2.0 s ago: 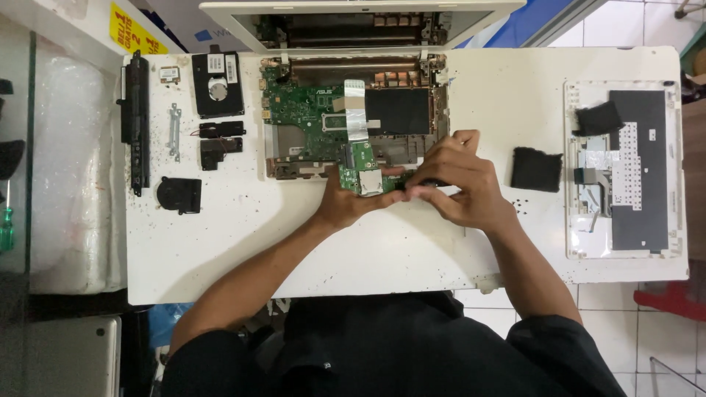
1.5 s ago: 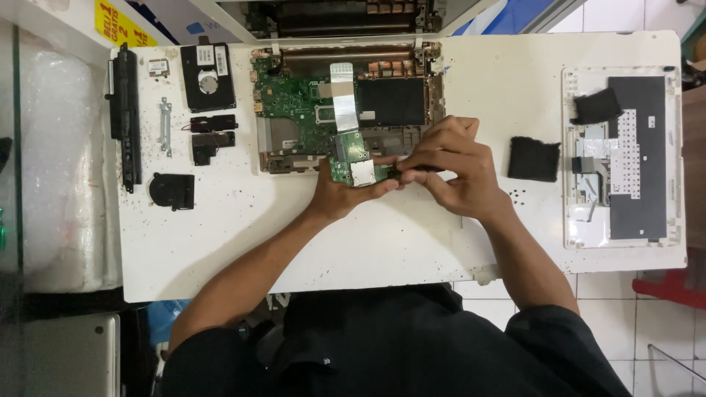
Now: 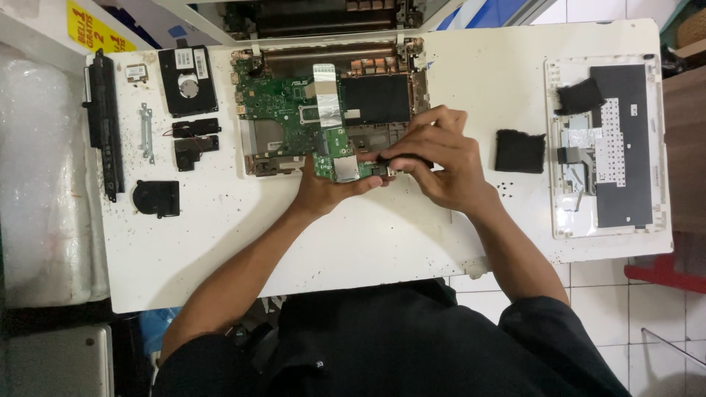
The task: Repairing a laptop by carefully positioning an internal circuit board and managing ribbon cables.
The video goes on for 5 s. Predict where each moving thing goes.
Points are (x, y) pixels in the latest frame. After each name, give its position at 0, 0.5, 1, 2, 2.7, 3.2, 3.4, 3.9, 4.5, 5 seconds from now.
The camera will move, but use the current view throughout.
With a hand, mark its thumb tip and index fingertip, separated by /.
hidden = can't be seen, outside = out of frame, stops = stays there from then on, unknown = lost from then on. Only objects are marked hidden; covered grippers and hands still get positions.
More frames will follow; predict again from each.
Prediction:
green circuit board with ribbon cable: (344, 161) (343, 163) (337, 157) (334, 158) (334, 170) (323, 164) (325, 164) (310, 165) stops
small black brush: (408, 159) (421, 152) (427, 145) (427, 149) (480, 114) (446, 128) (426, 134) (404, 143) (417, 162) (417, 155)
left hand: (379, 184)/(374, 157) (383, 186)/(381, 158) (374, 185)/(373, 154) (370, 181)/(369, 151) (371, 195)/(369, 171) (359, 189)/(356, 160) (359, 191)/(355, 160) (373, 196)/(371, 163) (367, 187)/(363, 159) (372, 183)/(364, 161)
right hand: (384, 164)/(386, 160) (400, 155)/(405, 157) (410, 149)/(411, 149) (408, 152)/(410, 153) (483, 110)/(464, 111) (420, 186)/(425, 136) (405, 175)/(414, 154) (390, 177)/(394, 160) (398, 165)/(390, 158) (399, 153)/(397, 157)

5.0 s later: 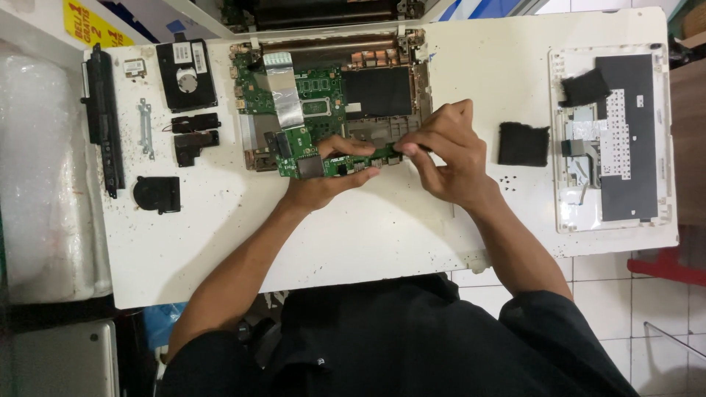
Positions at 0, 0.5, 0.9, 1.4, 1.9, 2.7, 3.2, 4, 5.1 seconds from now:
small black brush: (419, 147) (421, 146) (422, 147) (423, 143) (431, 136) (426, 141) (422, 148) (423, 139) (410, 161)
left hand: (373, 177)/(365, 154) (371, 168)/(357, 150) (368, 168)/(349, 151) (372, 168)/(353, 151) (371, 171)/(355, 156) (372, 177)/(357, 158) (371, 177)/(355, 161) (370, 178)/(360, 159) (376, 184)/(363, 165)
right hand: (401, 145)/(399, 149) (402, 147)/(397, 148) (403, 148)/(399, 152) (407, 144)/(406, 142) (415, 135)/(412, 133) (406, 144)/(407, 150) (405, 149)/(406, 150) (415, 143)/(406, 141) (407, 154)/(400, 161)

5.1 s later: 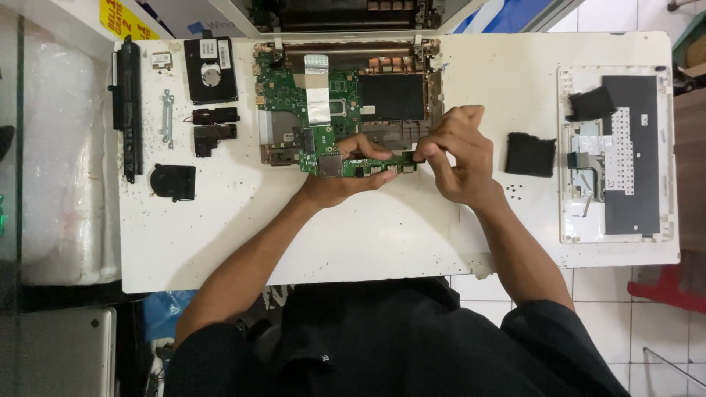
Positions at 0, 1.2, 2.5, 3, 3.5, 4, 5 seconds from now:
small black brush: (425, 157) (413, 165) (418, 162) (425, 153) (423, 161) (421, 166) (415, 164)
right hand: (424, 148)/(415, 157) (406, 155)/(402, 166) (407, 160)/(406, 163) (424, 144)/(415, 151) (417, 152)/(412, 157) (429, 152)/(414, 167) (396, 162)/(396, 160)

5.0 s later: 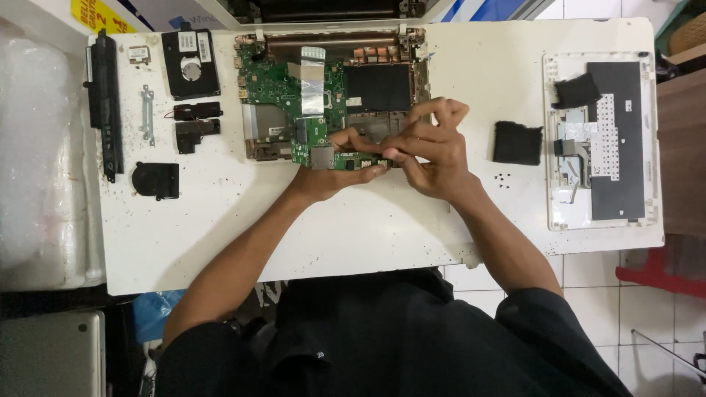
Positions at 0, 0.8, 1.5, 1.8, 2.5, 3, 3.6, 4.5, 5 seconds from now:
green circuit board with ribbon cable: (321, 152) (330, 156) (332, 158) (333, 159) (343, 163) (341, 166) (352, 175) (349, 174) (345, 177)
small black brush: (402, 153) (401, 161) (390, 166) (383, 170) (361, 173) (359, 175) (378, 160) (349, 176) (344, 176)
left hand: (380, 175)/(368, 155) (384, 183)/(366, 159) (379, 179)/(357, 161) (378, 179)/(356, 162) (385, 187)/(372, 166) (385, 189)/(374, 168) (390, 200)/(384, 179) (398, 206)/(395, 183) (398, 208)/(398, 186)
right hand: (382, 152)/(382, 150) (386, 159)/(388, 155) (371, 167)/(374, 170) (363, 171)/(364, 168) (348, 167)/(351, 163) (351, 166)/(354, 164) (365, 153)/(367, 150) (336, 199)/(342, 193) (336, 199)/(342, 191)

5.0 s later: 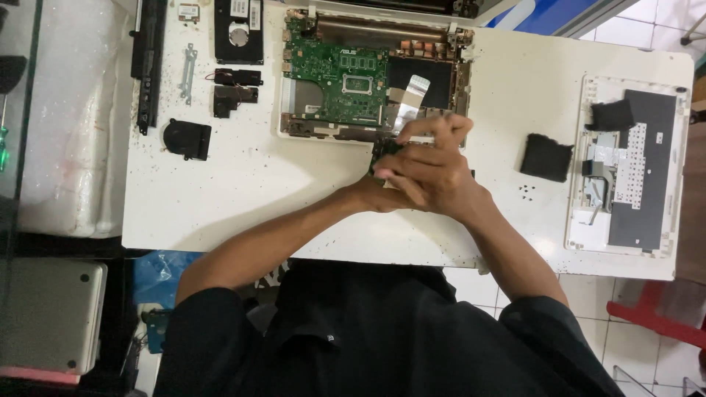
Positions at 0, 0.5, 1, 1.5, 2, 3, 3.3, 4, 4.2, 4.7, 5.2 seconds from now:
green circuit board with ribbon cable: (379, 161) (397, 177) (387, 167) (353, 146) (351, 156) (353, 112) (347, 116) (338, 140) (345, 145) (357, 150) (364, 160)
small black brush: (388, 154) (400, 148) (466, 112) (461, 99) (472, 113) (463, 100) (462, 105) (434, 138) (435, 132) (426, 125) (431, 124)
left hand: (429, 198)/(430, 177) (432, 206)/(434, 184) (438, 196)/(424, 179) (420, 149)/(387, 136) (428, 181)/(416, 134) (413, 135)/(416, 101) (402, 123)/(404, 104) (407, 130)/(397, 111) (409, 137)/(399, 117) (416, 139)/(407, 121) (420, 141)/(413, 127)
right hand: (378, 175)/(382, 170) (397, 146)/(399, 141) (467, 123)/(456, 99) (455, 118)/(448, 94) (462, 142)/(468, 122) (469, 104)/(464, 105) (458, 109)/(458, 107) (428, 145)/(440, 118) (431, 140)/(435, 120) (429, 129)/(428, 120) (430, 128)/(421, 130)

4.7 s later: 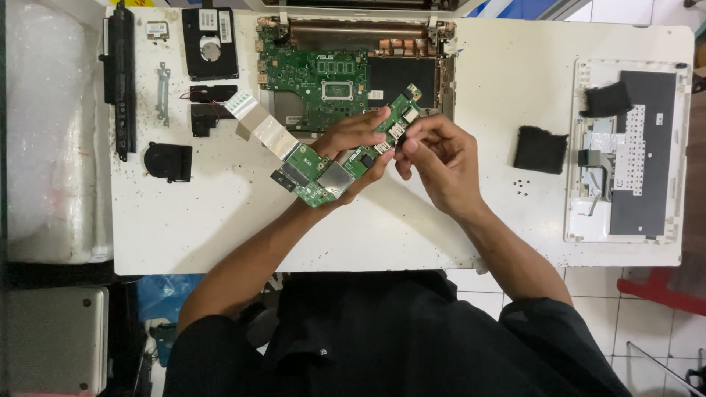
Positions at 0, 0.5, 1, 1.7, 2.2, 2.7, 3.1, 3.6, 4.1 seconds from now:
green circuit board with ribbon cable: (333, 173) (343, 180) (355, 188) (347, 176) (335, 168) (336, 172) (336, 171) (335, 169) (305, 143)
small black brush: (405, 139) (411, 136) (410, 136) (426, 144) (425, 151) (426, 150) (420, 150) (412, 150) (462, 137)
left hand: (395, 156)/(383, 139) (400, 155)/(391, 144) (399, 158)/(401, 151) (396, 146)/(389, 133) (397, 151)/(388, 135) (397, 156)/(388, 140) (396, 156)/(387, 139) (396, 156)/(383, 137) (367, 135)/(363, 122)
right hand: (408, 143)/(407, 133) (411, 140)/(402, 142) (409, 140)/(404, 139) (406, 135)/(415, 133) (405, 143)/(410, 134) (409, 144)/(411, 133) (403, 148)/(407, 137) (402, 148)/(398, 137) (466, 140)/(450, 126)

